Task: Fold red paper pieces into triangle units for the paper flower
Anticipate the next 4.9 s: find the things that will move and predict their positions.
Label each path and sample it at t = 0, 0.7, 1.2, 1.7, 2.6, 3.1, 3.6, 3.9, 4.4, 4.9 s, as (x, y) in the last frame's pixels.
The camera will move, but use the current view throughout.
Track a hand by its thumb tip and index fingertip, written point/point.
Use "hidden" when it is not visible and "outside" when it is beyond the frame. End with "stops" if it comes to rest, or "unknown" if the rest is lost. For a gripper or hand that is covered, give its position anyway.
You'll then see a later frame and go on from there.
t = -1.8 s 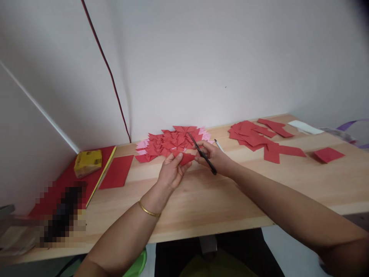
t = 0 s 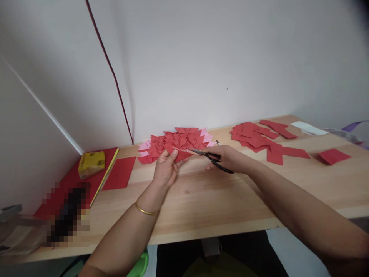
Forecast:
black-handled scissors: (210, 157) (209, 159) (209, 157) (203, 162) (202, 162) (233, 136) (245, 141) (253, 143) stops
folded red paper triangle: (182, 155) (181, 155) (183, 156) (190, 163) (193, 167) (190, 160) (187, 158) (188, 158) (192, 159) (197, 159)
left hand: (179, 151)/(176, 150) (179, 151)/(177, 151) (182, 152)/(179, 152) (187, 156)/(186, 154) (190, 160)/(191, 157) (185, 156)/(181, 159) (182, 155)/(177, 159) (184, 155)/(178, 159) (197, 164)/(194, 164) (195, 163)/(194, 164)
right hand: (205, 169)/(200, 158) (206, 171)/(202, 162) (204, 168)/(203, 159) (203, 166)/(197, 160) (200, 168)/(195, 164) (233, 141)/(233, 135) (244, 143)/(247, 145) (217, 139)/(216, 141) (200, 159)/(202, 161) (197, 167)/(201, 165)

